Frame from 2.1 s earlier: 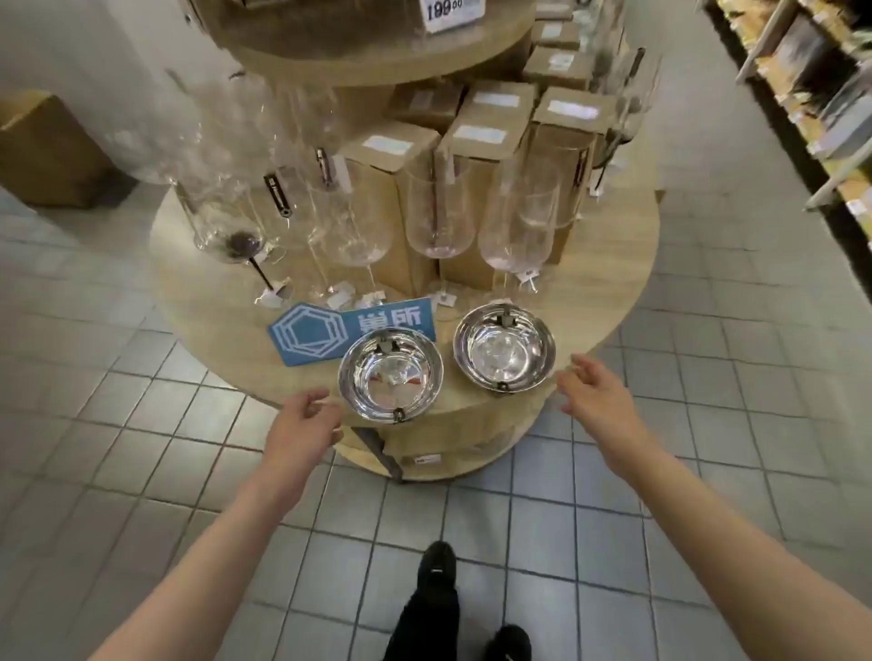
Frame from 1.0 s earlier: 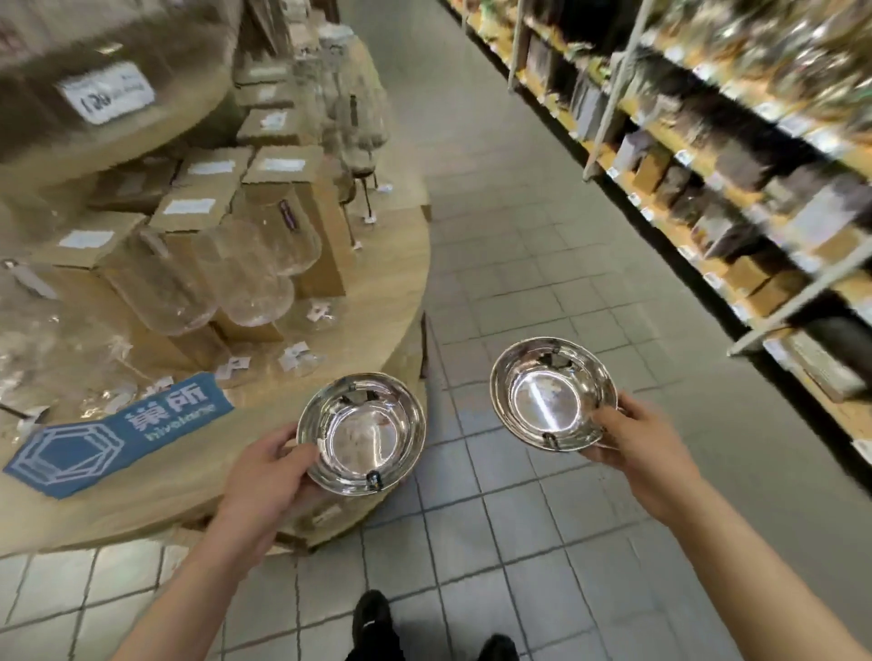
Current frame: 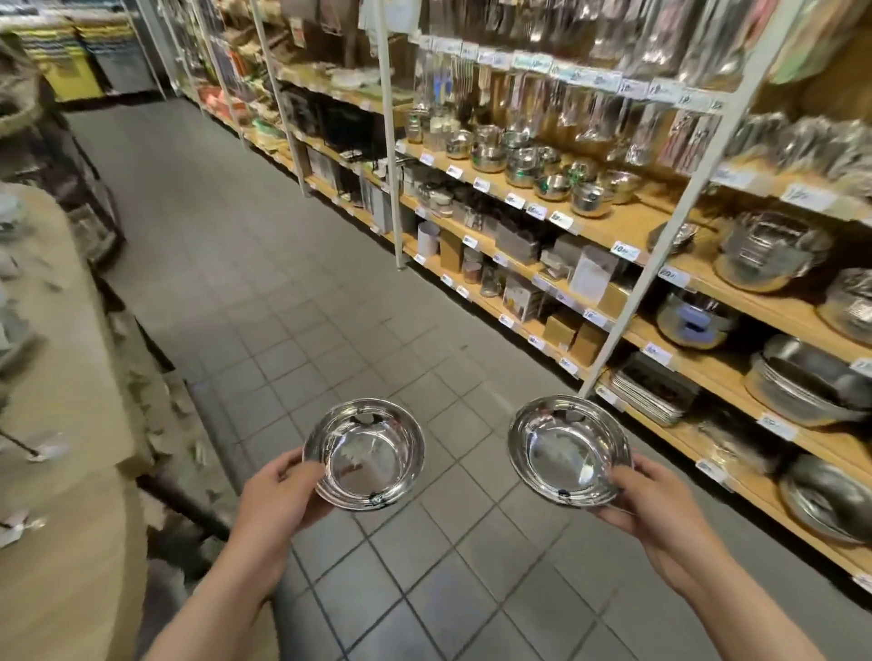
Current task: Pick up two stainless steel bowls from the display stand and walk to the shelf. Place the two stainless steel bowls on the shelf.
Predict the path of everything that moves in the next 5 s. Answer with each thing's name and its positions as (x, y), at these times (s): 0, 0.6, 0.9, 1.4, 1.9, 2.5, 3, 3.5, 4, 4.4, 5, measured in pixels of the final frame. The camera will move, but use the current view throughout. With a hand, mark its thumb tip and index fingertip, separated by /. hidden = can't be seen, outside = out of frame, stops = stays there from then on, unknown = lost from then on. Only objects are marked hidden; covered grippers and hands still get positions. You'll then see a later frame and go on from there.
shiny stainless steel bowl: (364, 454) (426, 264) (434, 226) (440, 174) (482, 168) (540, 169) (578, 159) (633, 174) (637, 196) (626, 200) (626, 200)
shiny stainless steel bowl: (570, 451) (557, 258) (540, 205) (516, 167) (549, 171) (615, 193) (625, 208) (625, 195) (625, 195) hidden hidden
left hand: (322, 468)/(331, 454) (406, 265)/(407, 261) (416, 224)/(417, 222) (423, 170)/(425, 168) (466, 164)/(470, 162) (523, 168)/(530, 164) (559, 158)/(569, 154) (613, 176)/(622, 172) (615, 175)/(624, 173) (569, 180)/(576, 178) (576, 192)/(574, 191)
right hand: (602, 477)/(594, 459) (575, 283)/(573, 276) (556, 226)/(555, 222) (530, 188)/(530, 190) (559, 193)/(559, 195) (620, 214)/(628, 217) (636, 225)/(641, 233) (660, 188)/(660, 193) (654, 216)/(665, 212) (645, 221)/(656, 219) (642, 208)/(644, 211)

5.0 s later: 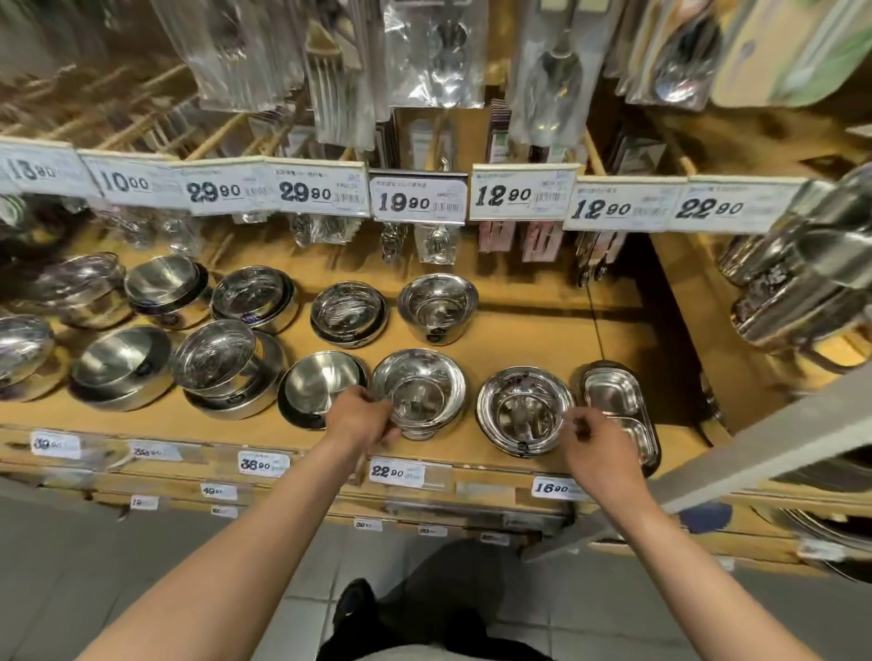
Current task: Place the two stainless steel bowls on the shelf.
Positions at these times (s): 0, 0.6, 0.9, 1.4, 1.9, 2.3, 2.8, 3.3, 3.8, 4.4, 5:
shiny stainless steel bowl: (417, 390) (315, 371) (267, 384) (301, 372) (414, 400) (388, 381) (276, 353) (353, 375) (535, 384) (525, 401) (525, 397)
left hand: (390, 406)/(383, 402) (282, 401)/(286, 385) (232, 419)/(240, 404) (267, 391)/(274, 379) (382, 406)/(384, 392) (352, 385)/(356, 378) (234, 369)/(245, 360) (306, 377)/(313, 367) (492, 369)/(499, 362) (488, 409)/(487, 403) (488, 407)/(486, 387)
right hand: (567, 426)/(560, 414) (462, 424)/(469, 402) (424, 407)/(456, 392) (447, 404)/(453, 392) (556, 413)/(570, 397) (547, 406)/(557, 391) (435, 415)/(442, 404) (457, 404)/(449, 417) (574, 402)/(580, 387) (569, 414)/(567, 406) (566, 405)/(564, 398)

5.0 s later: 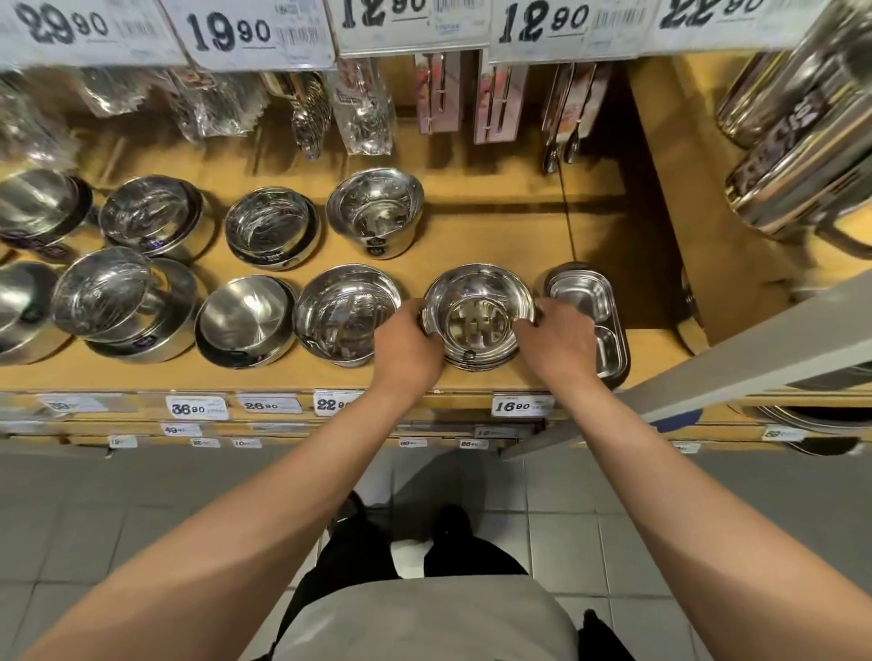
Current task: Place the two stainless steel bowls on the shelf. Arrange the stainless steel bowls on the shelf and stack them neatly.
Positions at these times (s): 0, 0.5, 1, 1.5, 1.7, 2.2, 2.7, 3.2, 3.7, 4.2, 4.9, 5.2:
shiny stainless steel bowl: (375, 209) (375, 209) (375, 209) (375, 209) (375, 209) (385, 210) (291, 235) (120, 302) outside outside outside outside
left hand: (434, 328)/(433, 305) (427, 324)/(430, 297) (429, 329)/(434, 302) (298, 312)/(298, 291) (199, 330)/(197, 308) (82, 329)/(84, 306) (71, 300)/(78, 290) outside outside outside outside outside
right hand: (525, 319)/(525, 311) (525, 328)/(522, 335) (531, 326)/(516, 321) (446, 259)/(453, 234) (395, 223)/(419, 220) (411, 217)/(426, 224) (317, 268)/(331, 246) (128, 356)/(147, 280) outside outside outside outside

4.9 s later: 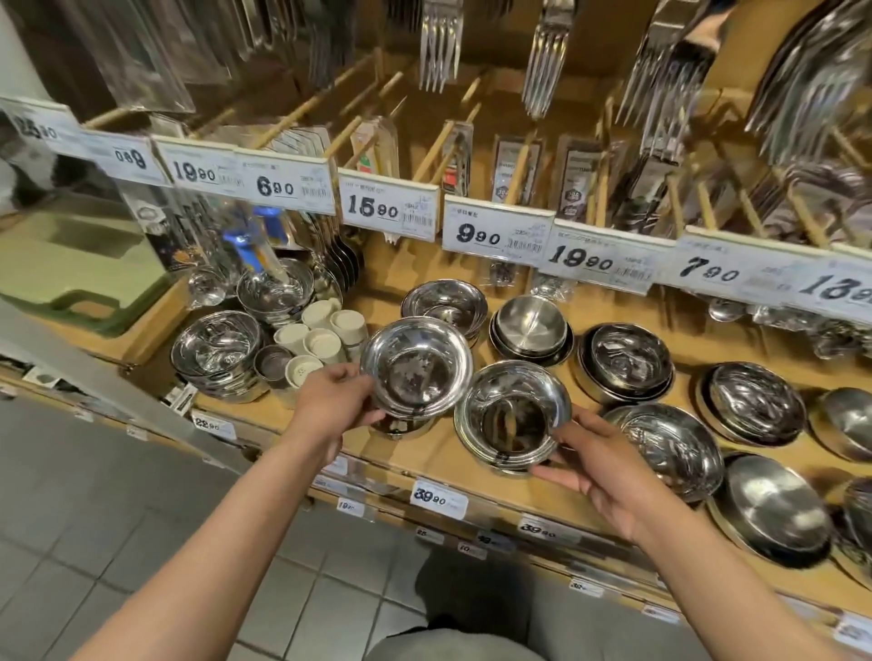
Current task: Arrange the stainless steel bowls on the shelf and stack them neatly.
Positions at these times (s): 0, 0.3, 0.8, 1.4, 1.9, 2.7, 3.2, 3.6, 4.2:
shiny stainless steel bowl: (512, 414) (526, 426) (545, 454) (560, 436) (552, 449) (568, 462) (542, 434) hidden hidden
shiny stainless steel bowl: (417, 367) (500, 379) (536, 391) (559, 389) (552, 396) (557, 403) (538, 395) (524, 380) (529, 380)
left hand: (375, 386)/(376, 385) (451, 387)/(453, 385) (494, 405)/(495, 385) (515, 380)/(523, 383) (508, 429)/(506, 393) (527, 391)/(507, 395) (482, 377)/(481, 379) (425, 320)/(412, 331) (424, 318)/(431, 318)
right hand: (544, 428)/(537, 407) (557, 425)/(544, 405) (614, 404)/(577, 405) (605, 431)/(605, 427) (616, 416)/(594, 420) (609, 425)/(597, 404) (580, 414)/(574, 393) (554, 399)/(557, 377) (556, 400)/(566, 377)

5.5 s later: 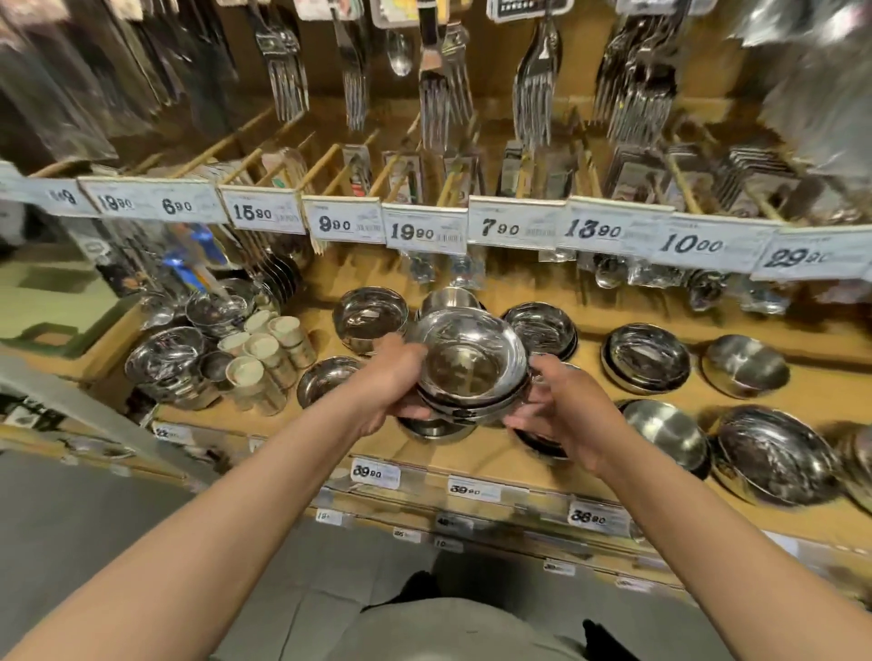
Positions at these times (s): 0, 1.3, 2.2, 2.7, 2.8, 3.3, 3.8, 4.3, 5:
shiny stainless steel bowl: (466, 357) (459, 384) (783, 552) outside outside outside outside outside outside
left hand: (425, 351)/(433, 352) (415, 382)/(423, 376) (718, 497)/(723, 520) outside outside outside outside/(855, 417) outside outside/(861, 429)
right hand: (515, 364)/(500, 366) (491, 393)/(485, 366) outside/(838, 554) outside outside outside outside outside outside

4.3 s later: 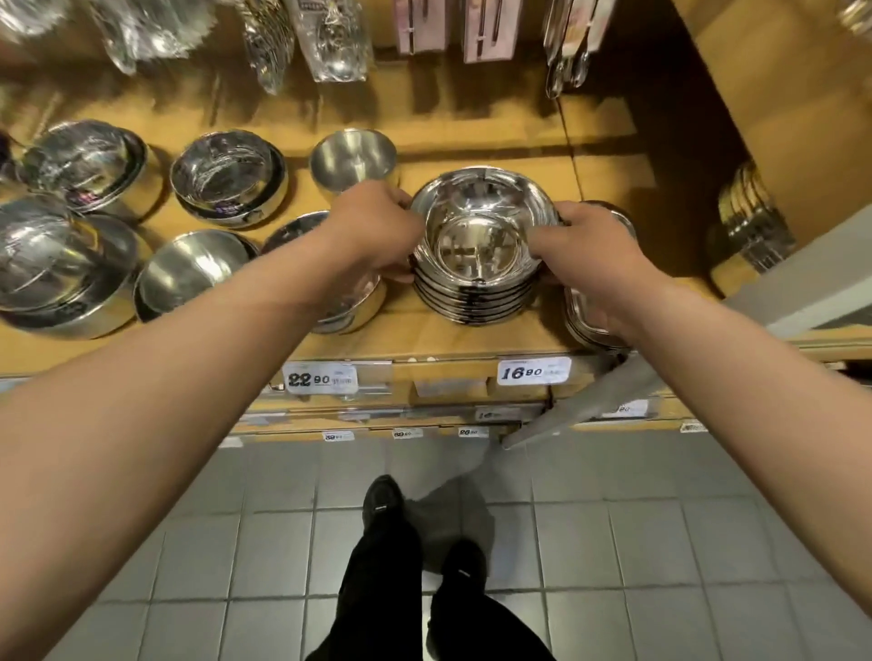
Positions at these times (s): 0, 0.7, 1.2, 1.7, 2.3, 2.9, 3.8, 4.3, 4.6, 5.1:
left hand: (414, 232)/(430, 233) (414, 231)/(419, 219) (415, 218)/(408, 229) (414, 235)/(424, 245) (418, 237)/(424, 245) (403, 216)/(410, 238) (404, 220)/(418, 243) (283, 272)/(304, 289) (118, 327)/(152, 329) outside
right hand: (532, 243)/(515, 240) (535, 231)/(528, 222) (540, 230)/(548, 201) (531, 235)/(524, 256) (533, 239)/(521, 251) (538, 233)/(535, 207) (545, 235)/(518, 237) (587, 256)/(574, 301) (468, 297)/(440, 322) (317, 299)/(293, 297)

